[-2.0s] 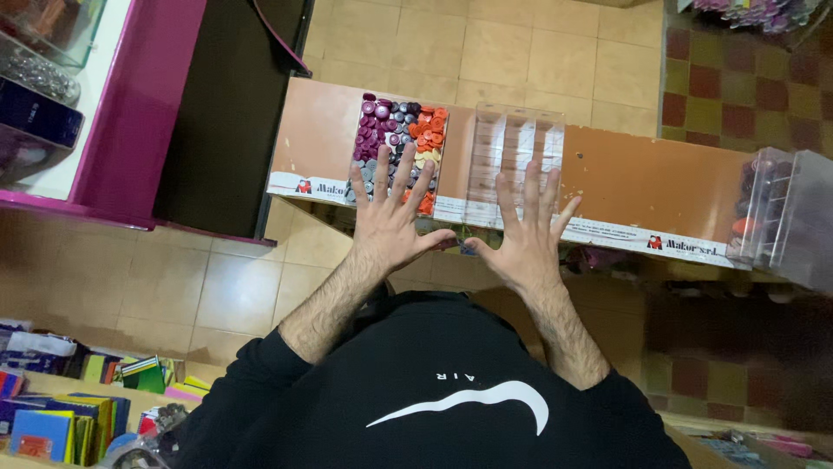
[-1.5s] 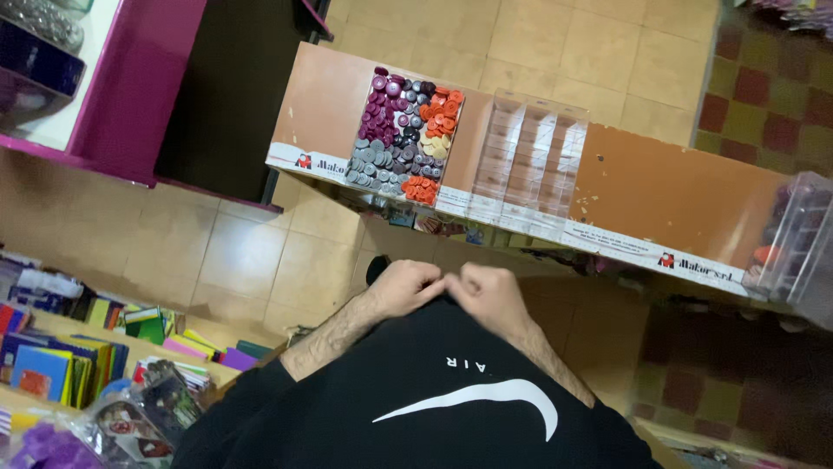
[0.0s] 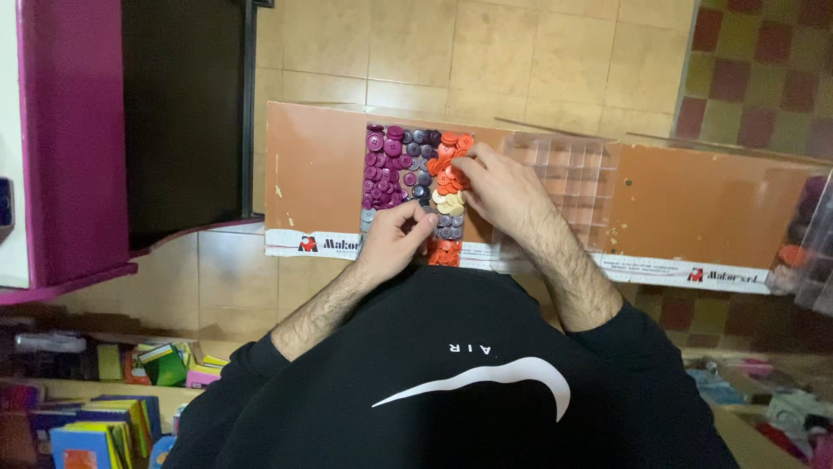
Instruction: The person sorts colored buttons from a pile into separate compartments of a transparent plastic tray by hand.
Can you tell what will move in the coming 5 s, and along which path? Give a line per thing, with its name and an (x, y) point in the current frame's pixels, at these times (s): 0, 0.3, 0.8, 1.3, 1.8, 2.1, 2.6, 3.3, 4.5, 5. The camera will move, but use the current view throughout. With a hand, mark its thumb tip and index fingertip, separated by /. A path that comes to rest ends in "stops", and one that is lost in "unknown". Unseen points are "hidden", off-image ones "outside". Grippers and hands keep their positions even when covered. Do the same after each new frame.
handful of orange buttons: (448, 175) (448, 175) (444, 174) (439, 208) (434, 245) (428, 245) (427, 244) (422, 243) stops
left hand: (435, 217)/(429, 235) (435, 218)/(433, 237) (430, 211)/(434, 223) (420, 185)/(473, 190) (418, 201)/(466, 212) (411, 202)/(461, 211) (407, 199)/(456, 209) (398, 198)/(449, 205) (429, 211)/(442, 229) (423, 212)/(436, 226)
right hand: (467, 197)/(459, 167) (465, 190)/(458, 171) (461, 180)/(463, 172) (445, 244)/(432, 230) (452, 176)/(438, 160) (442, 180)/(430, 162) (446, 185)/(434, 164) (446, 182)/(443, 171) (453, 183)/(443, 166) (445, 177)/(446, 171)

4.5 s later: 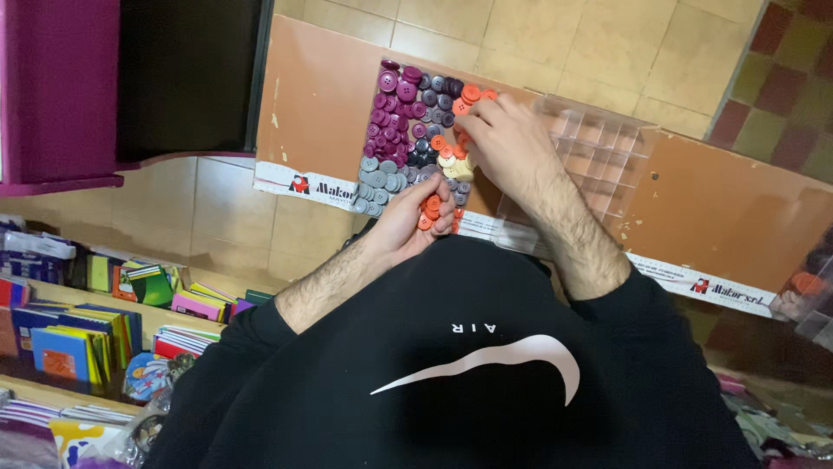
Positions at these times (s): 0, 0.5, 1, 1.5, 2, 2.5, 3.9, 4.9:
left hand: (438, 172)/(449, 193) (431, 172)/(443, 190) (435, 171)/(455, 186) (420, 163)/(460, 178) (438, 169)/(472, 185) (447, 186)/(474, 203) (433, 178)/(464, 188) (437, 176)/(467, 189)
right hand: (469, 146)/(462, 125) (462, 138)/(464, 131) (477, 133)/(475, 134) (465, 162)/(470, 135) (462, 201)/(457, 187) (488, 171)/(476, 166) (447, 151)/(448, 140) (484, 156)/(476, 148)

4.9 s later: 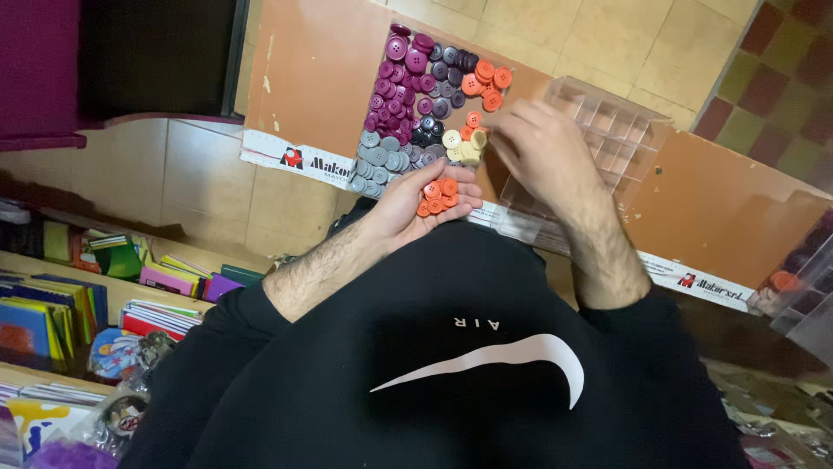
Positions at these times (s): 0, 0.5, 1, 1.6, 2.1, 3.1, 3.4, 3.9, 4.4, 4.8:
right hand: (494, 141)/(487, 131) (484, 139)/(488, 137) (456, 128)/(466, 111) (473, 125)/(474, 114) (475, 112)/(473, 119) (449, 136)/(453, 127) (456, 168)/(455, 155) (483, 120)/(478, 112) (478, 132)/(485, 123) (479, 134)/(482, 127)

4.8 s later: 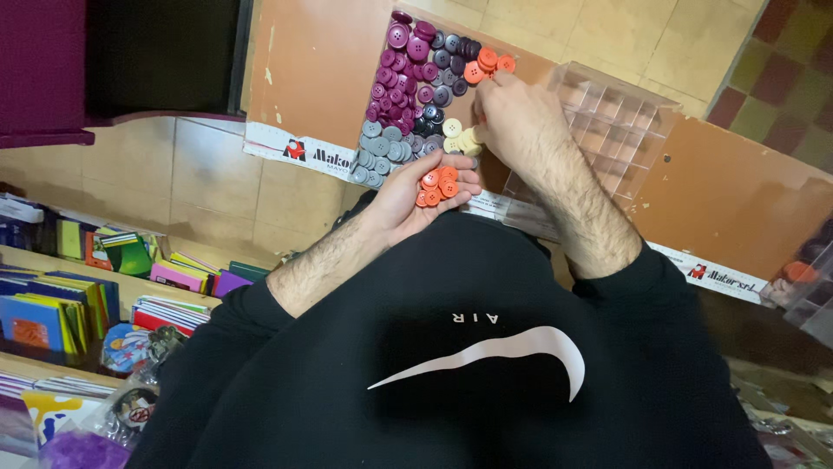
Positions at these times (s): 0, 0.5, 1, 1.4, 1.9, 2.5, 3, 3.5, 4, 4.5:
clear plastic compartment tray: (594, 149) (594, 149) (594, 149) (594, 149) (594, 149) (572, 158) (558, 152) (577, 147) stops
handful of orange buttons: (437, 186) (437, 186) (437, 191) (444, 194) (484, 208) (518, 234) (489, 216) (490, 203) (490, 208) (449, 198)
left hand: (440, 150)/(472, 164) (436, 151)/(464, 158) (448, 159)/(467, 175) (468, 159)/(467, 187) (493, 173)/(511, 191) (517, 199)/(539, 213) (492, 179)/(515, 193) (495, 168)/(528, 169) (496, 174)/(525, 175) (448, 162)/(481, 159)
right hand: (483, 122)/(486, 115) (458, 194)/(454, 185) (468, 218)/(472, 213) (460, 223)/(462, 219) (539, 222)/(547, 216) (605, 203)/(636, 167) (589, 200)/(620, 163) (528, 211)/(529, 200) (532, 198)/(530, 196) (523, 207)/(519, 203)

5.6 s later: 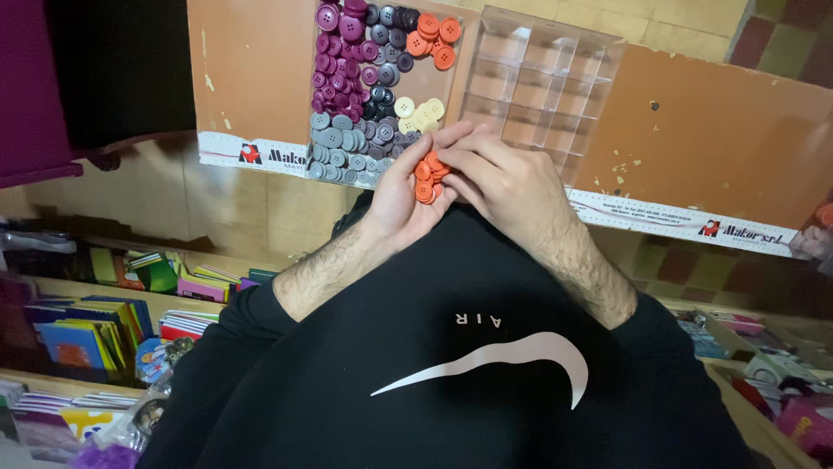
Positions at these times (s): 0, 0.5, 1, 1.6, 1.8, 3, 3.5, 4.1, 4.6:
handful of orange buttons: (429, 177) (420, 172) (419, 172) (419, 176) (406, 171) (422, 180) (416, 177) (412, 172) (405, 180)
left hand: (428, 135)/(470, 121) (414, 132)/(455, 123) (415, 139)/(454, 125) (416, 144)/(452, 123) (401, 140)/(437, 118) (421, 148)/(457, 126) (417, 143)/(456, 125) (405, 139)/(434, 127) (386, 126)/(405, 167)
right hand: (447, 169)/(440, 155) (479, 166)/(473, 160) (471, 173)/(467, 169) (443, 176)/(447, 170) (481, 179)/(480, 176) (435, 180)/(442, 176) (478, 179)/(478, 171) (474, 187)/(470, 182) (427, 181)/(421, 179)

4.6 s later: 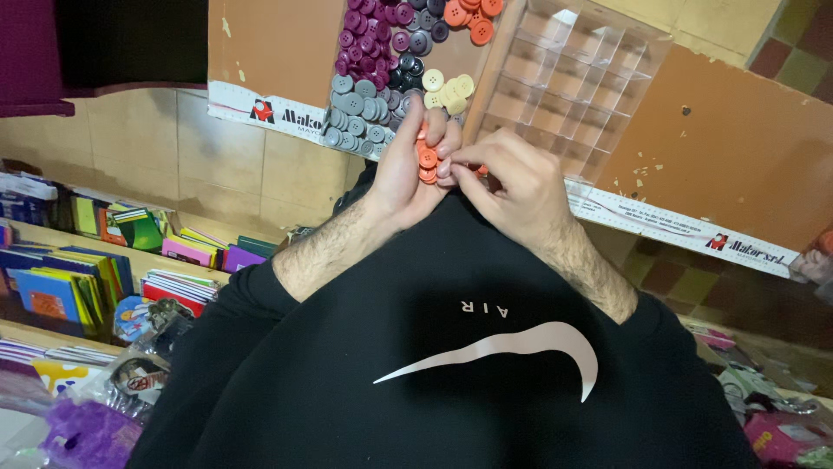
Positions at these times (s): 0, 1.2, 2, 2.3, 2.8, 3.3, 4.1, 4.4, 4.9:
handful of orange buttons: (427, 156) (448, 151) (436, 151) (440, 153) (441, 162) (434, 148) (448, 157) (443, 152) (434, 147)
left hand: (414, 97)/(429, 142) (454, 112)/(482, 110) (433, 114)/(462, 116) (437, 112)/(475, 111) (439, 115)/(475, 119) (423, 103)/(468, 102) (441, 107)/(491, 107) (433, 106)/(481, 104) (424, 105)/(468, 97)
right hand: (454, 159)/(448, 156) (462, 147)/(474, 135) (510, 165)/(513, 162) (477, 158)/(481, 152) (458, 138)/(455, 136) (502, 173)/(499, 163) (468, 165)/(464, 161) (495, 152)/(496, 150) (492, 172)/(493, 162)

